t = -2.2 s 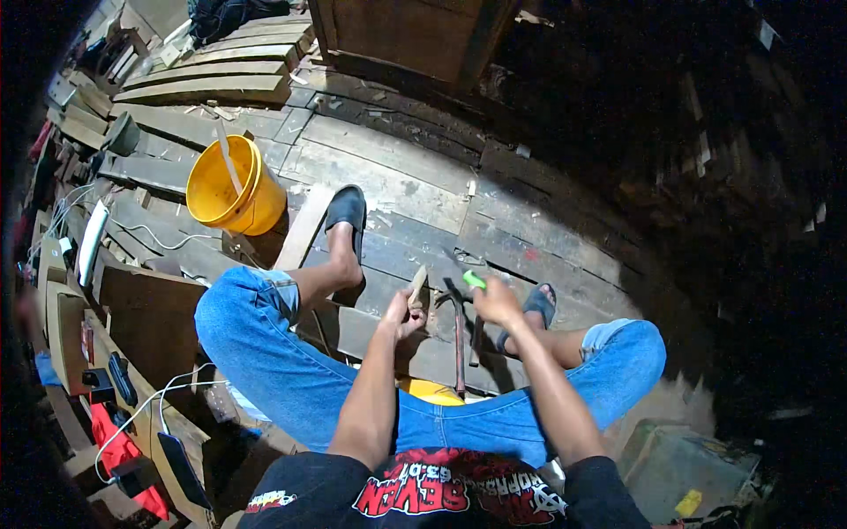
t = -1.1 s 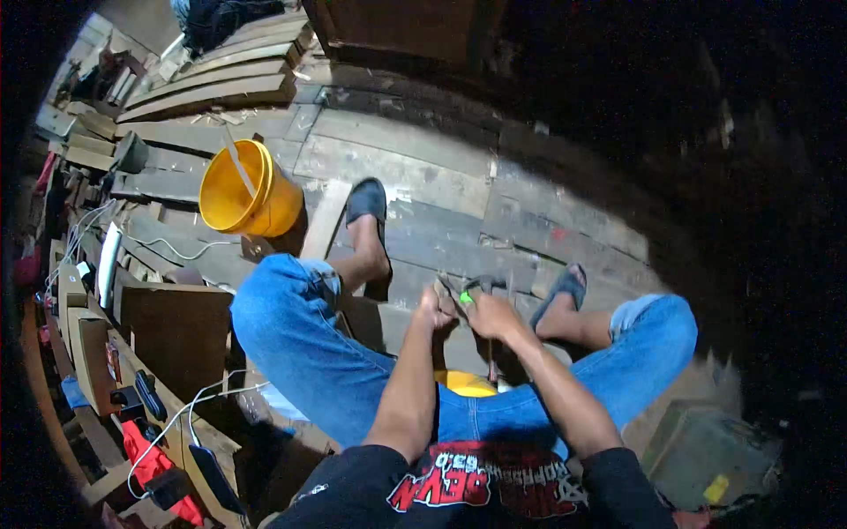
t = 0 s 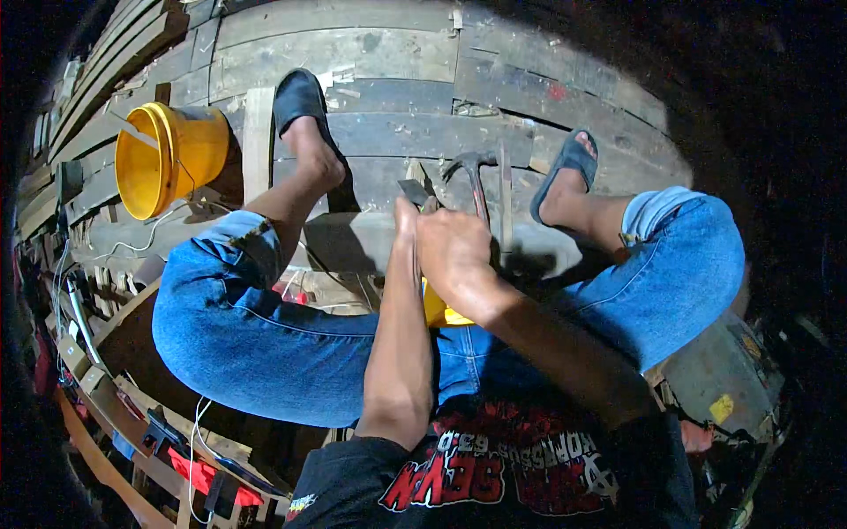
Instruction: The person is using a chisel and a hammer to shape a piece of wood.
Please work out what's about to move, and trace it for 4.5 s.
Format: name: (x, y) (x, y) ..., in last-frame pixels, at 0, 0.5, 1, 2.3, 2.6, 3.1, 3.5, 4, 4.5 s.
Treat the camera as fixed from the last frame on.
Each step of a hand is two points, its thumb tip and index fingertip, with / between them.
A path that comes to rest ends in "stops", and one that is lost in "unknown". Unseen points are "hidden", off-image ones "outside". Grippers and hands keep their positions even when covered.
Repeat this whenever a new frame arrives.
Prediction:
green-handled chisel: (429, 208) (451, 195) (457, 196) (445, 202) (446, 206) (454, 180) (460, 188) (452, 210) (445, 215)
right hand: (430, 231)/(432, 236) (460, 203)/(467, 205) (472, 204)/(469, 186) (460, 224)/(460, 204) (460, 221)/(465, 224) (472, 204)/(479, 196) (474, 208)/(482, 200) (467, 223)/(470, 219) (461, 231)/(464, 232)

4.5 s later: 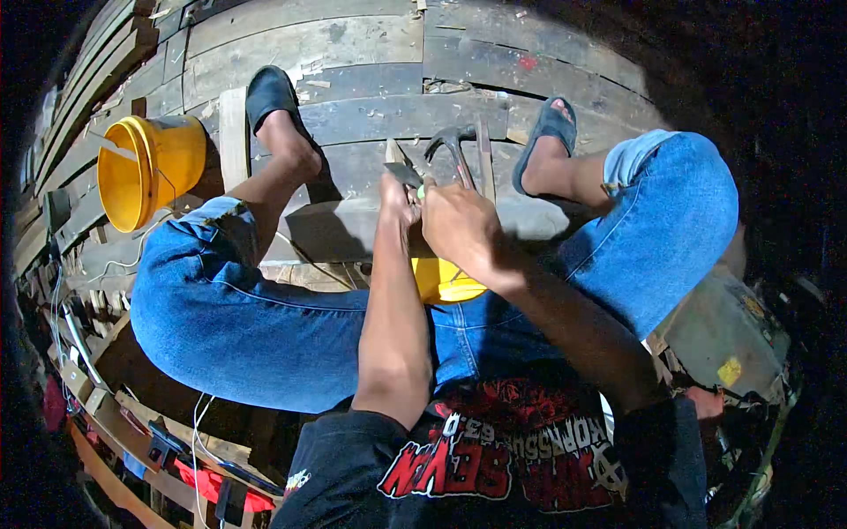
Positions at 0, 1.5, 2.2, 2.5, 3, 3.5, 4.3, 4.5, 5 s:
green-handled chisel: (421, 189) (436, 138) (437, 183) (438, 187) (435, 192) (432, 190) (431, 189) (433, 190) (444, 174)
pointed piece of wood: (393, 159) (410, 152) (402, 167) (404, 166) (403, 165) (399, 164) (400, 166) (401, 166) (396, 159)
right hand: (438, 203)/(442, 205) (448, 154)/(454, 153) (449, 195)/(452, 190) (448, 202)/(454, 201) (448, 208)/(450, 205) (450, 218)/(446, 197) (447, 214)/(445, 202) (449, 210)/(447, 197) (450, 177)/(460, 176)

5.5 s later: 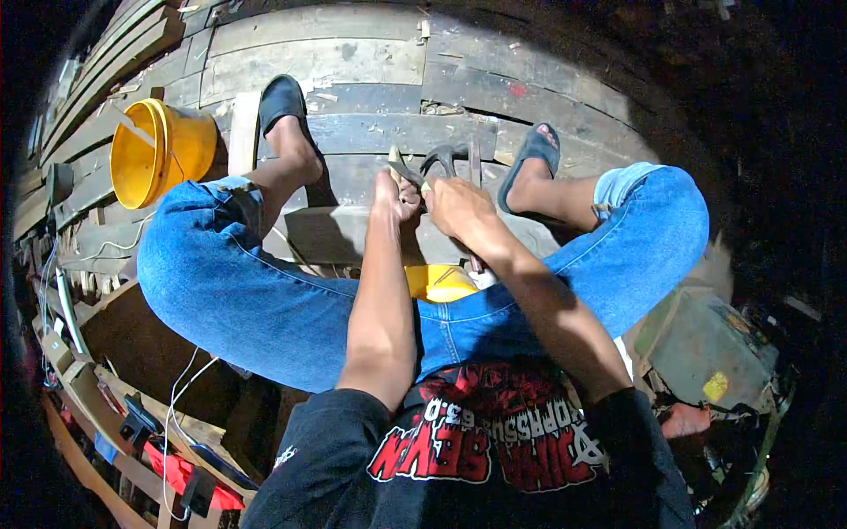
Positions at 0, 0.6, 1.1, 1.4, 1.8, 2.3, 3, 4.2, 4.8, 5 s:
green-handled chisel: (422, 184) (414, 179) (421, 155) (433, 156) (422, 174) (420, 179) (429, 149) (419, 182) (419, 177) (423, 166)
left hand: (394, 167)/(402, 174) (390, 148)/(401, 165) (392, 154)/(408, 162) (393, 154)/(398, 161) (392, 155)/(406, 176) (403, 154)/(417, 178) stops
right hand: (431, 193)/(438, 195) (430, 195)/(430, 196) (429, 164)/(435, 166) (438, 159)/(443, 159) (435, 192)/(429, 180) (436, 200)/(431, 190) (435, 156)/(440, 152) (429, 200)/(434, 195) (430, 198)/(431, 194) (429, 182)/(432, 180)

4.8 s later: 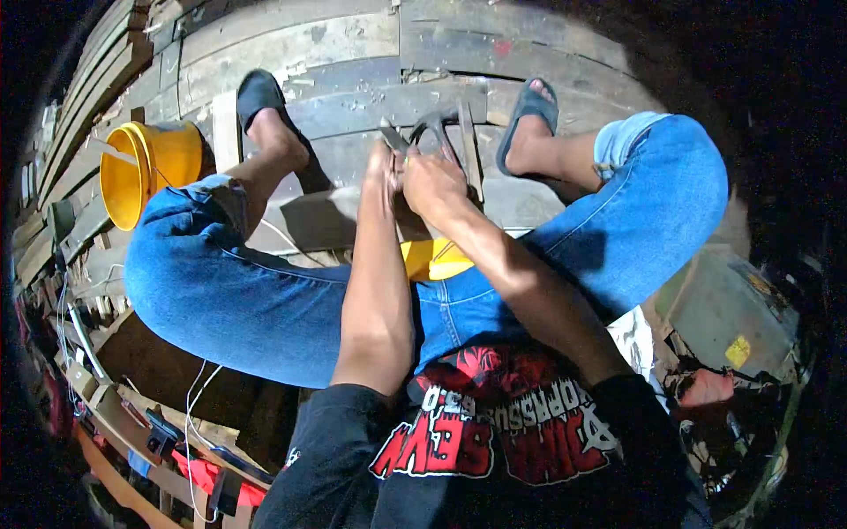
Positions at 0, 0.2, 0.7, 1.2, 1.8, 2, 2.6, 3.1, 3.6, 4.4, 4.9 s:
green-handled chisel: (404, 151) (407, 139) (428, 140) (416, 157) (416, 160) (412, 168) (416, 165) (415, 168) (410, 161) (405, 101) (434, 158)
left hand: (385, 132)/(390, 148) (387, 131)/(395, 145) (389, 138)/(394, 151) (387, 142)/(395, 154) (384, 140)/(402, 157) (387, 148)/(404, 161) (385, 147)/(397, 158) (390, 149)/(399, 160) (384, 149)/(393, 159) (393, 153)/(395, 161) (389, 141)/(399, 147)
right hand: (418, 171)/(420, 166) (415, 155)/(419, 151) (428, 146)/(443, 144) (427, 162)/(434, 163) (422, 172)/(438, 175) (421, 179)/(429, 180) (422, 177)/(432, 181) (420, 178)/(429, 181) (418, 176)/(427, 174) (403, 104)/(416, 119) (439, 165)/(438, 152)

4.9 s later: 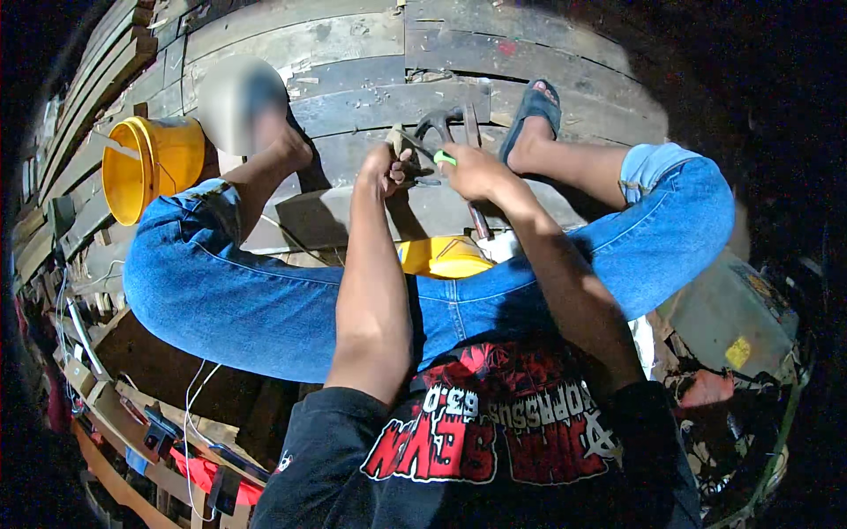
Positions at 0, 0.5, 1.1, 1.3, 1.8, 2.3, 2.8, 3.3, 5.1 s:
green-handled chisel: (438, 156) (431, 163) (403, 139) (410, 102) outside outside (631, 6) (563, 32) (596, 44)
pointed piece of wood: (396, 143) (395, 140) (393, 151) (386, 140) (413, 66) outside outside (519, 32) (556, 81)
left hand: (393, 140)/(403, 145) (395, 141)/(409, 158) (396, 155)/(408, 168) (382, 145)/(395, 158) (395, 70)/(433, 95) outside/(537, 20) (607, 4)/(596, 64) (501, 111)/(473, 55) unknown
right hand: (443, 164)/(443, 151) (434, 174)/(433, 169) (415, 147)/(414, 144) (413, 108)/(420, 106) outside/(510, 24) outside outside/(590, 10) (510, 57)/(493, 35) (580, 51)/(537, 52)

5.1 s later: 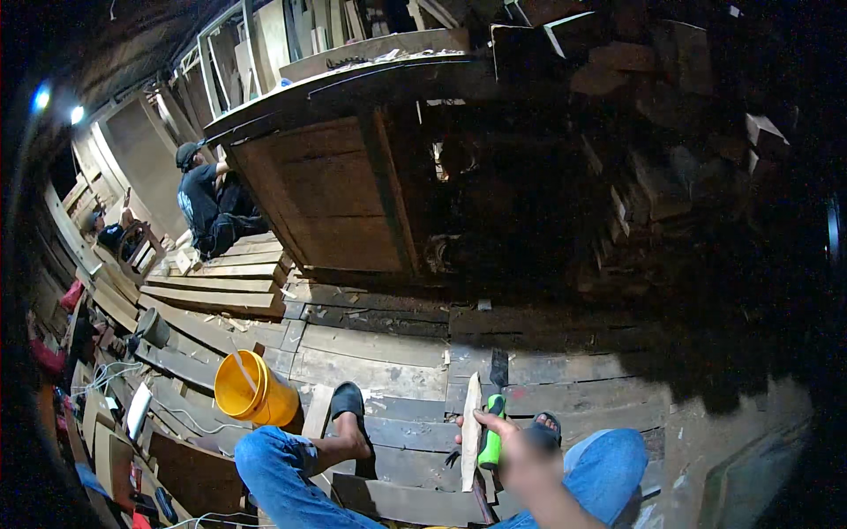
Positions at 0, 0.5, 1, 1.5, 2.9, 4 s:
pointed piece of wood: (471, 430) (477, 434) (474, 435) (476, 438) (489, 425) (478, 433)
dark smartphone: outside outside outside outside (150, 481) (158, 473)
right hand: (481, 414)/(466, 417) (486, 411)/(473, 416) (482, 422)/(476, 418) (483, 420)/(476, 420) (499, 411)/(486, 417) (487, 415)/(478, 418)

